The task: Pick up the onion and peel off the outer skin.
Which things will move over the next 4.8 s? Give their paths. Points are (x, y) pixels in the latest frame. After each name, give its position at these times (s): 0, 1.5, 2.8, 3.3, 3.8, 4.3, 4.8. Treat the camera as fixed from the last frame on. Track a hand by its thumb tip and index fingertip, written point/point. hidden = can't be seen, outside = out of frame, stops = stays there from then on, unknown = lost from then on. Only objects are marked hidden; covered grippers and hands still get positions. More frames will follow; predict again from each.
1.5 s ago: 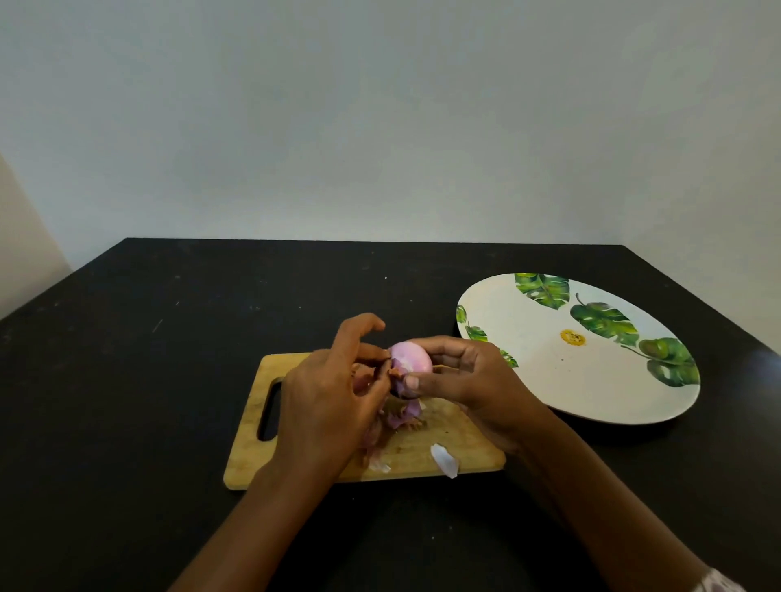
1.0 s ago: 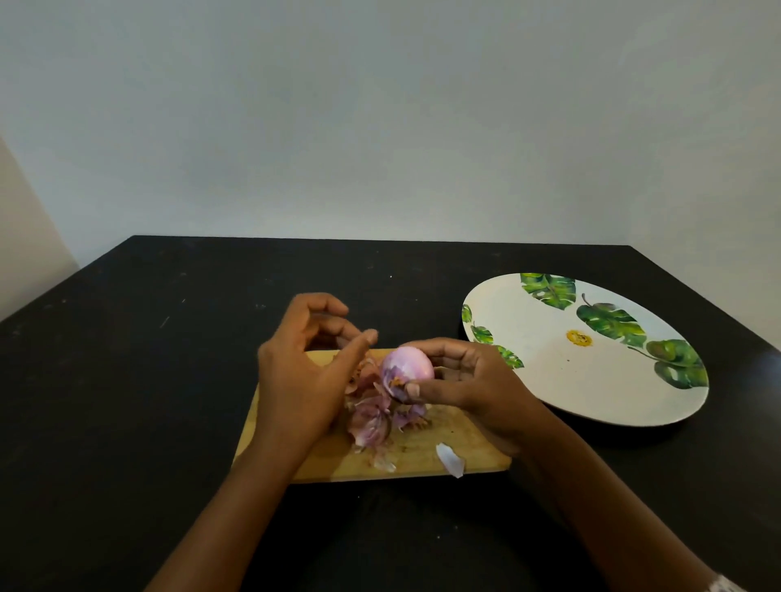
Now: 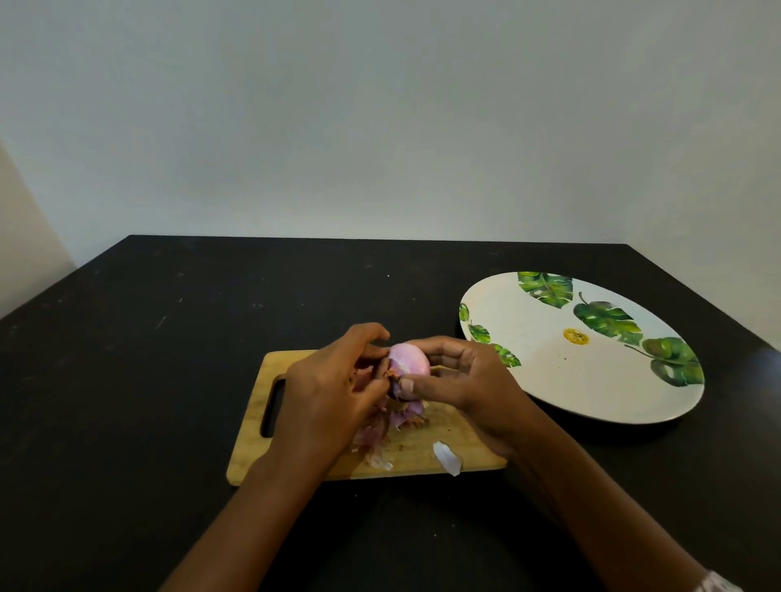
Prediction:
partly peeled red onion: (408, 369) (406, 376) (417, 354) (419, 363) (415, 371) (410, 377) (418, 367)
left hand: (393, 381)/(393, 332) (399, 386)/(374, 321) (365, 347)/(360, 321) (407, 362)/(403, 327) (407, 380)/(395, 330) (394, 372)/(386, 343) (406, 367)/(396, 330)
right hand: (400, 384)/(398, 353) (408, 402)/(398, 354) (416, 364)/(410, 333) (429, 351)/(407, 343) (422, 358)/(402, 353) (420, 367)/(399, 357) (425, 342)/(401, 350)

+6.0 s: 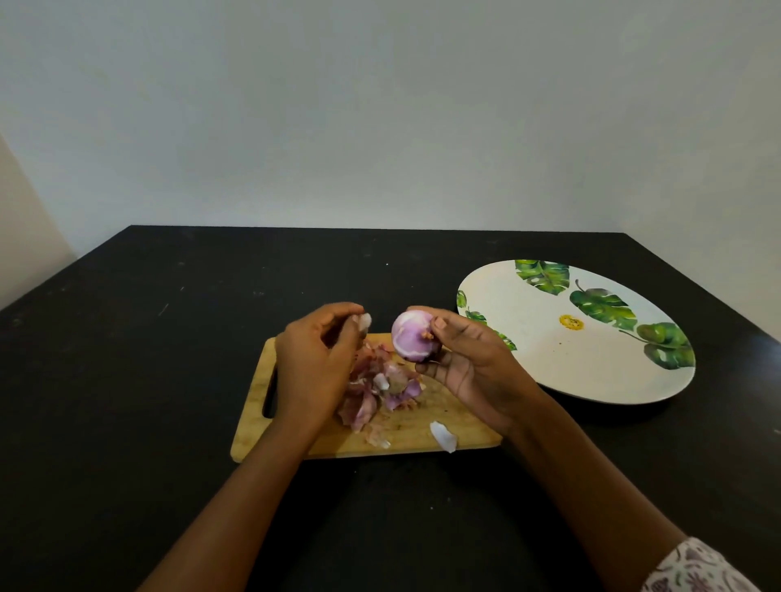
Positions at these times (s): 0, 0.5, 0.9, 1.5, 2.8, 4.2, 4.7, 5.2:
partly peeled red onion: (416, 334) (410, 340) (405, 344) (410, 335) (409, 344) (423, 343) (427, 347) (431, 333)
left hand: (359, 314)/(367, 304) (393, 327)/(392, 305) (390, 336)/(383, 307) (374, 320)/(352, 281) (385, 336)/(372, 320) (408, 355)/(413, 296) (413, 364)/(422, 329) (373, 348)/(382, 336)
right hand: (434, 322)/(406, 312) (426, 324)/(401, 314) (419, 327)/(401, 317) (427, 321)/(400, 317) (421, 332)/(402, 318) (434, 316)/(407, 331) (432, 319)/(409, 332) (445, 314)/(420, 322)

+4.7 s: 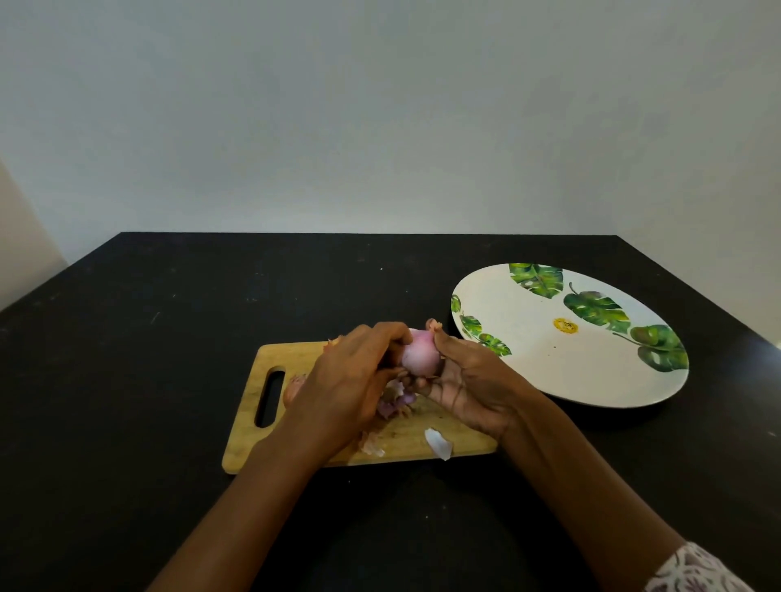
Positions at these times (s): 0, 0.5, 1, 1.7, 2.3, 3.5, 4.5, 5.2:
partly peeled red onion: (421, 353) (425, 338) (416, 349) (417, 359) (418, 335) (417, 360) (418, 355) (415, 349)
left hand: (407, 371)/(415, 335) (367, 354)/(376, 342) (398, 354)/(401, 306) (397, 366)/(399, 364) (390, 351)/(394, 342) (411, 373)/(418, 337) (419, 382)/(434, 337) (398, 355)/(404, 328)
right hand: (426, 324)/(403, 337) (438, 319)/(414, 327) (423, 319)/(405, 338) (417, 330)/(406, 351) (426, 317)/(395, 331) (411, 328)/(399, 346) (415, 329)/(401, 340) (418, 324)/(407, 340)

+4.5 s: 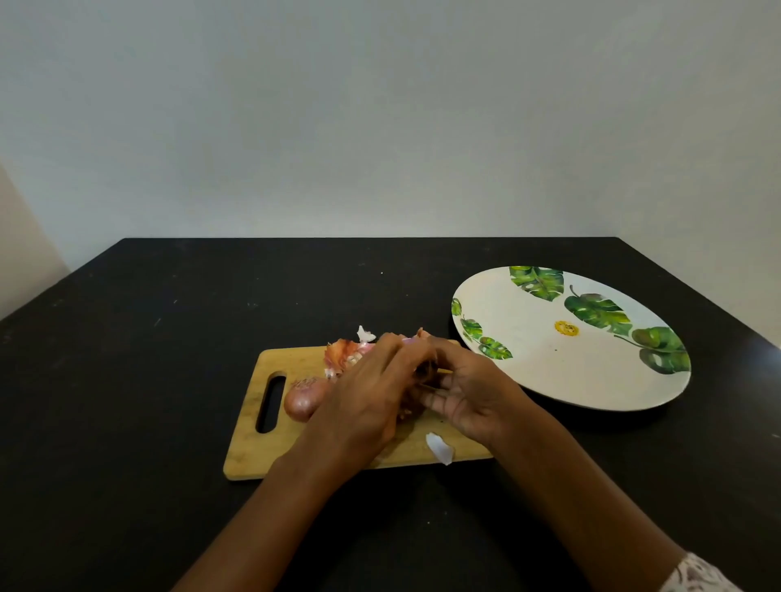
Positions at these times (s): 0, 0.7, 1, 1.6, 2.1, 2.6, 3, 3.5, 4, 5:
partly peeled red onion: (419, 360) (416, 353) (410, 350) (413, 351) (415, 354) (414, 360) (412, 361) (409, 376) (408, 356) (405, 355)
left hand: (420, 387)/(434, 342) (399, 361)/(404, 333) (391, 352)/(399, 349) (389, 341)/(390, 325) (392, 355)/(385, 329) (360, 341)/(366, 324) (402, 352)/(393, 322) (404, 372)/(392, 348) (364, 339)/(375, 323) (369, 332)/(373, 319)
right hand: (415, 334)/(402, 345) (419, 329)/(408, 345) (416, 328)/(398, 346) (423, 334)/(401, 335) (426, 336)/(401, 332) (421, 339)/(387, 339) (417, 343)/(393, 342) (407, 361)/(388, 358) (422, 343)/(391, 332) (411, 346)/(393, 332)

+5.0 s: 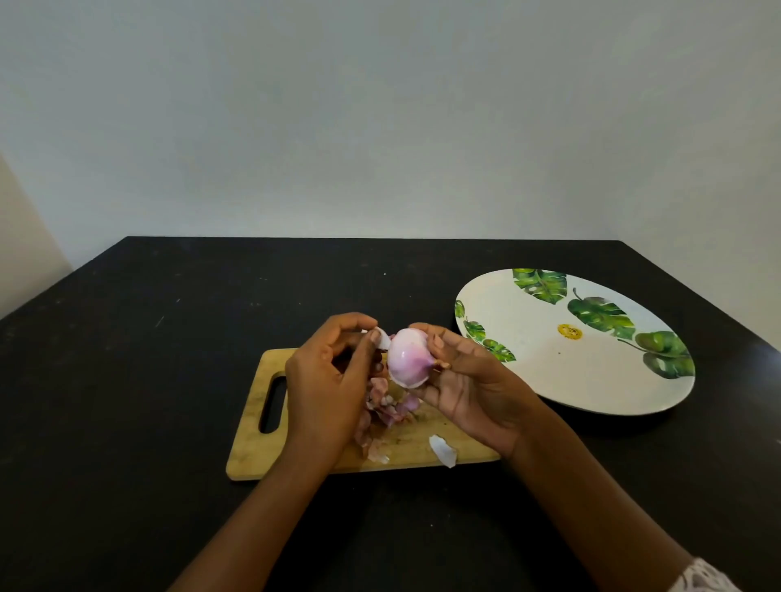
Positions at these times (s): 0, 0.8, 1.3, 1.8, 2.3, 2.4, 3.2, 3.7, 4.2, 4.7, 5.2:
partly peeled red onion: (410, 356) (424, 354) (407, 363) (410, 362) (407, 360) (406, 359) (414, 336) (433, 325) (411, 347) (406, 354) (404, 357)
left hand: (374, 333)/(378, 320) (381, 347)/(395, 331) (394, 347)/(390, 329) (391, 354)/(386, 337) (385, 350)/(382, 331) (385, 349)/(380, 333) (362, 336)/(349, 316) (373, 347)/(378, 330) (388, 339)/(386, 323) (393, 349)/(387, 326) (389, 359)/(378, 343)
right hand: (417, 347)/(397, 334) (435, 330)/(411, 328) (413, 363)/(386, 343) (405, 360)/(397, 339) (400, 362)/(397, 339) (404, 364)/(396, 339) (428, 351)/(399, 314) (453, 329)/(413, 301) (423, 352)/(401, 322) (415, 355)/(396, 327) (407, 358)/(391, 330)

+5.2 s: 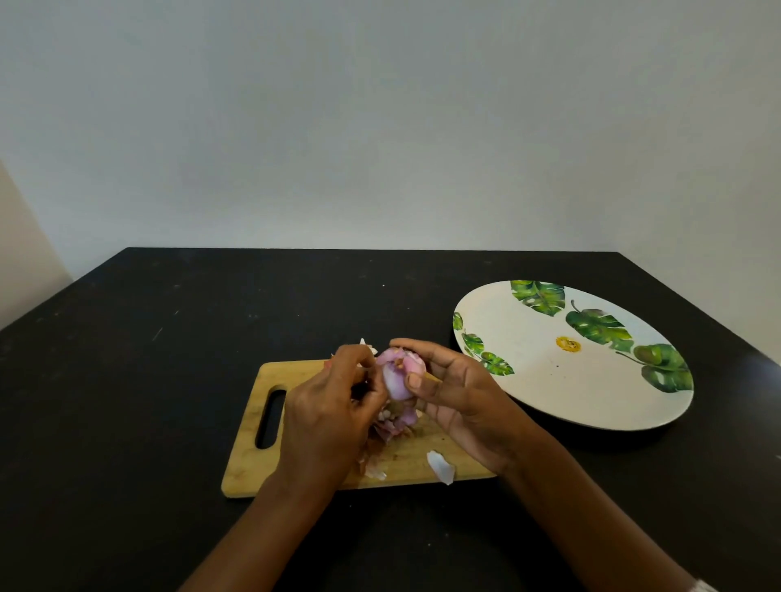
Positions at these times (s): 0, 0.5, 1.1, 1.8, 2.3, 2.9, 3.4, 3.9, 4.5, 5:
partly peeled red onion: (400, 372) (398, 366) (398, 372) (405, 352) (405, 356) (397, 371) (398, 366) (402, 363) (406, 355) (415, 358)
left hand: (385, 374)/(375, 358) (391, 357)/(362, 319) (387, 367)/(373, 350) (353, 357)/(313, 346) (380, 351)/(360, 325) (392, 381)/(372, 335) (364, 356)/(357, 335) (377, 358)/(360, 331) (374, 357)/(358, 334) (385, 355)/(382, 335)
right hand: (404, 373)/(388, 344) (406, 368)/(389, 339) (395, 377)/(385, 342) (414, 359)/(396, 325) (414, 365)/(402, 327) (404, 381)/(392, 340) (407, 374)/(391, 336) (412, 367)/(395, 335) (427, 359)/(389, 328) (418, 362)/(400, 331)

